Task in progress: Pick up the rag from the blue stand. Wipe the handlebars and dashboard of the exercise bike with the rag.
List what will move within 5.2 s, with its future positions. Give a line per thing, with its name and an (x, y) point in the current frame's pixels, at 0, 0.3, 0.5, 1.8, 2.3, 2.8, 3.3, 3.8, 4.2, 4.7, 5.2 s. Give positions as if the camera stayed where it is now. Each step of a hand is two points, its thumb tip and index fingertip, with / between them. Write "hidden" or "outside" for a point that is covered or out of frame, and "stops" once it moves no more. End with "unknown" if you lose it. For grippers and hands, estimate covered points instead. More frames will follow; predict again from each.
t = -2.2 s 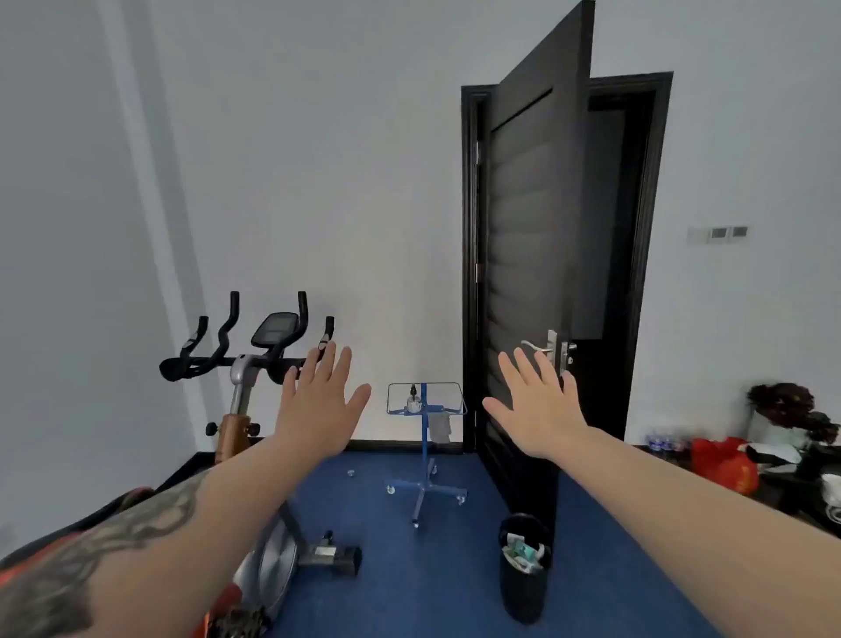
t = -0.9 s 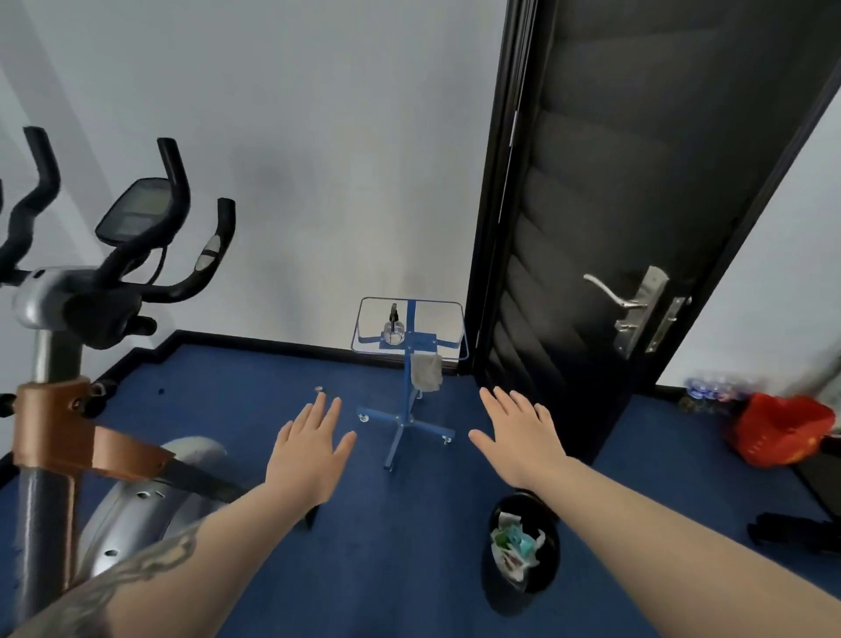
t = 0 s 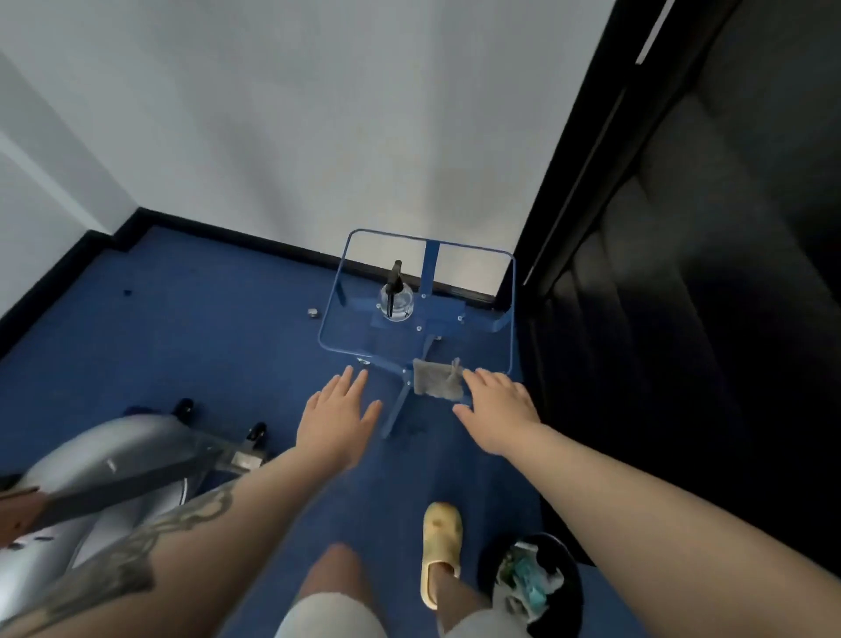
gray rag: (438, 379) (431, 377) (433, 384) (300, 312) outside outside outside outside outside outside outside
left hand: (377, 397)/(362, 364) (391, 366)/(379, 340) (395, 379)/(384, 353) (116, 372)/(93, 328) outside outside outside outside outside outside outside
right hand: (455, 400)/(467, 364) (437, 375)/(443, 347) (445, 376)/(447, 365) (248, 284)/(259, 277) outside outside outside outside outside outside outside

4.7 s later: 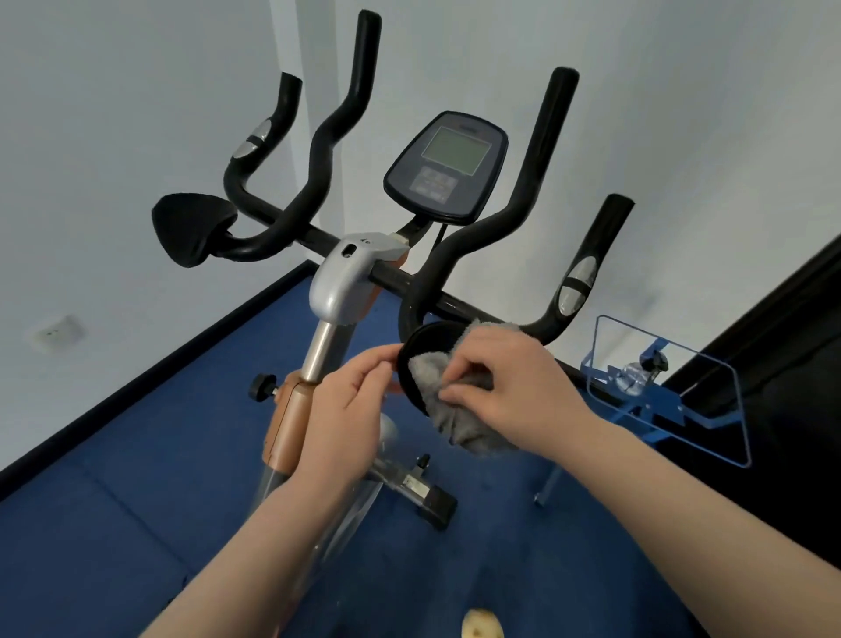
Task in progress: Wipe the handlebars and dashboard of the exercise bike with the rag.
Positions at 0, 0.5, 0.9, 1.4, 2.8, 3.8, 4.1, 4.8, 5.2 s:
gray rag: (451, 401) (465, 393) (453, 333) (470, 360) (472, 357) (467, 354) (515, 364) (473, 309) (479, 313)
left hand: (382, 363)/(412, 346) (395, 352)/(420, 337) (400, 367)/(421, 342) (405, 368)/(420, 342) (415, 362)/(409, 331) (422, 347)/(430, 320) (436, 333)/(432, 303) (439, 311)/(438, 311) (439, 318)/(441, 317)
right hand: (438, 392)/(450, 386) (460, 407)/(476, 405) (443, 308)/(443, 300) (467, 337)/(461, 318) (474, 361)/(471, 326) (476, 360)/(471, 343) (515, 347)/(518, 340) (463, 305)/(473, 296) (470, 307)/(489, 323)

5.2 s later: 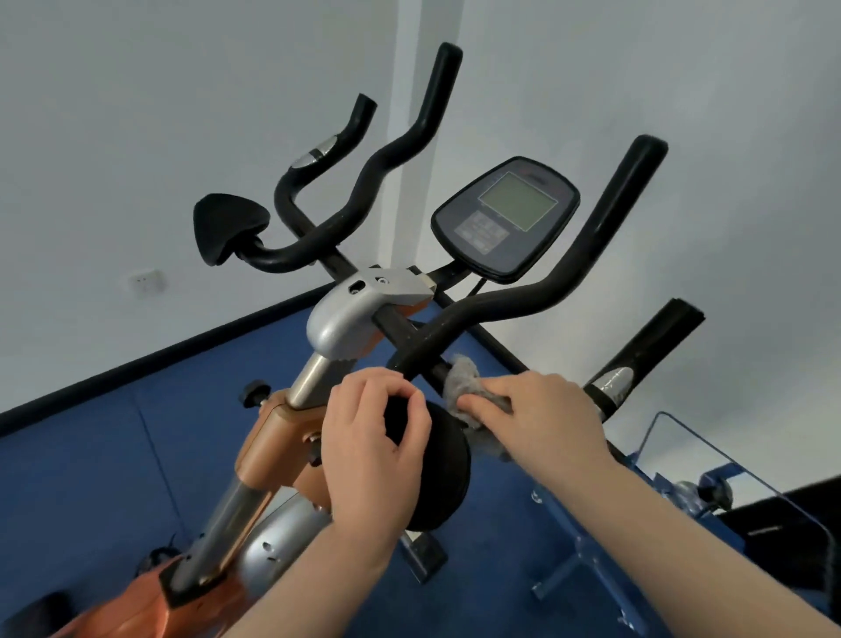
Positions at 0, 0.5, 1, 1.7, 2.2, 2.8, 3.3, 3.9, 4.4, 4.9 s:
gray rag: (469, 397) (450, 377) (528, 447) (634, 357) (657, 291) (618, 403) (522, 420) (473, 408) (466, 400) (413, 335)
left hand: (413, 394)/(413, 395) (419, 398)/(417, 395) (477, 394)/(482, 396) (555, 378)/(564, 382) (530, 388)/(554, 392) (474, 406)/(510, 398) (434, 398)/(454, 383) (405, 399)/(381, 368) (392, 390)/(401, 382) (378, 413)/(361, 412)
right hand: (457, 388)/(480, 410) (438, 377)/(455, 380) (528, 434)/(524, 422) (631, 342)/(625, 325) (701, 274)/(664, 301) (611, 402)/(646, 375) (532, 456)/(529, 403) (471, 399)/(489, 404) (462, 417)/(483, 391) (414, 320)/(383, 292)

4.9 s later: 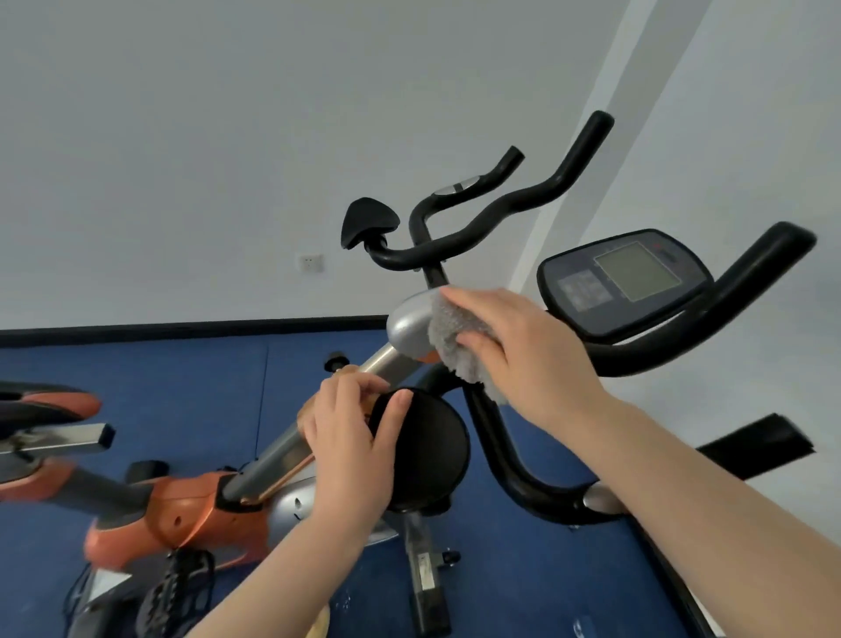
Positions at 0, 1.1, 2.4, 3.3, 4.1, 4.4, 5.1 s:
gray rag: (457, 339) (519, 344) (681, 325) (794, 259) (662, 360) (699, 252) (545, 331)
left hand: (401, 394)/(390, 388) (442, 378)/(452, 366) (541, 348)/(572, 325) (548, 353)/(576, 330) (549, 352)/(574, 334) (525, 341)/(547, 324) (423, 363)/(439, 366)
right hand: (462, 327)/(445, 295) (531, 332)/(516, 330) (773, 333)/(705, 318) (826, 217)/(809, 223) (676, 342)/(697, 376) (732, 262)/(720, 264) (535, 318)/(531, 338)

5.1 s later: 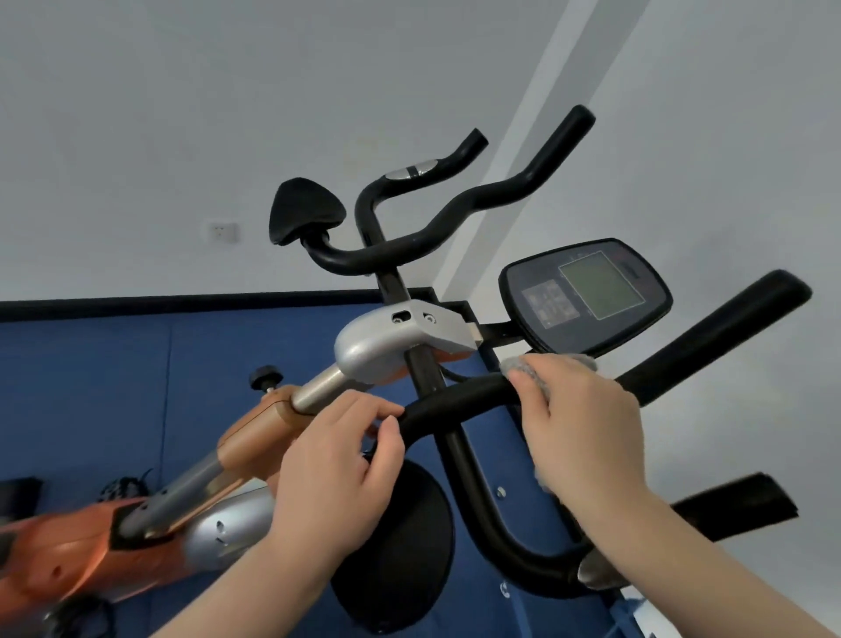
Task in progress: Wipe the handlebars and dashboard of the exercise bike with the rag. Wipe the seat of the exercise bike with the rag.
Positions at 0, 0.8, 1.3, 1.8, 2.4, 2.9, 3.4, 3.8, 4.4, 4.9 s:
gray rag: (532, 375) (459, 380) (459, 393) (424, 361) (428, 380) (432, 381) (458, 460) (517, 530) outside hidden
left hand: (393, 421)/(411, 419) (381, 420)/(379, 451) (372, 417)/(381, 445) (372, 419)/(378, 447) (372, 420)/(377, 450) (371, 421)/(379, 444) (381, 437)/(397, 447) (311, 588)/(316, 528) unknown
right hand: (522, 360)/(514, 380) (458, 380)/(457, 377) (437, 383)/(432, 369) (402, 358)/(420, 344) (415, 378)/(419, 365) (414, 370)/(409, 362) (463, 458)/(448, 450) (521, 515)/(509, 485) outside unknown

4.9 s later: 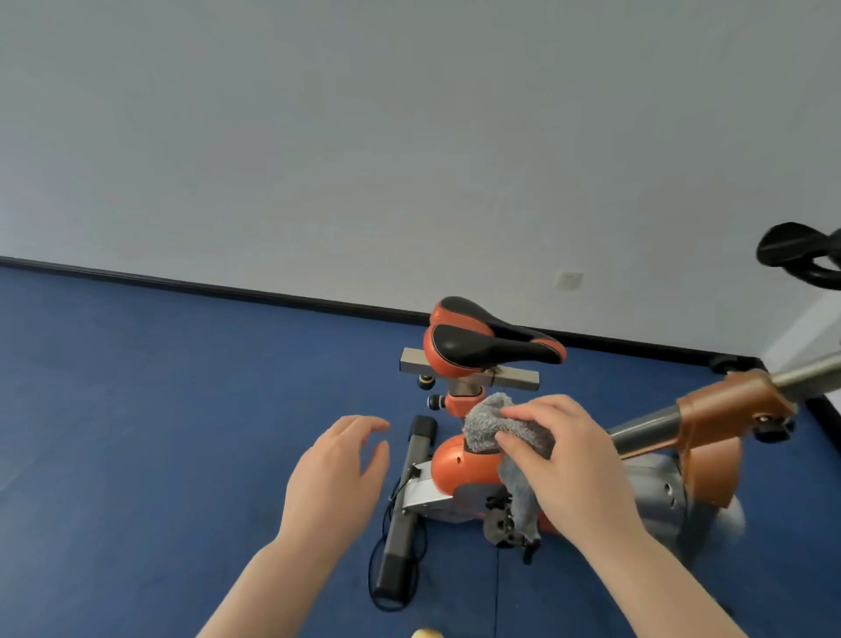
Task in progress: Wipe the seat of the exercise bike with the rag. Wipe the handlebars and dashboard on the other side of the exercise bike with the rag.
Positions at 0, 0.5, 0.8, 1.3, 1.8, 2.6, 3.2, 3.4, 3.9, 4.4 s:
gray rag: (506, 443) (369, 341) (321, 291) (362, 258) (427, 216) (550, 204) (703, 216) (787, 207) (803, 243) (812, 229)
left hand: (380, 436)/(391, 423) (284, 339)/(293, 332) (256, 289)/(266, 286) (299, 240)/(310, 240) (394, 190)/(403, 191) (546, 184)/(554, 189) (690, 203)/(700, 210) (756, 207)/(771, 215) (812, 221)/(818, 235) (814, 216)/(826, 228)
right hand: (500, 435)/(500, 414) (364, 338)/(364, 327) (318, 286)/(323, 276) (361, 254)/(371, 248) (428, 213)/(436, 210) (551, 200)/(564, 201) (700, 215)/(718, 214) (778, 209)/(804, 203) (789, 249)/(804, 241) (806, 235)/(819, 226)

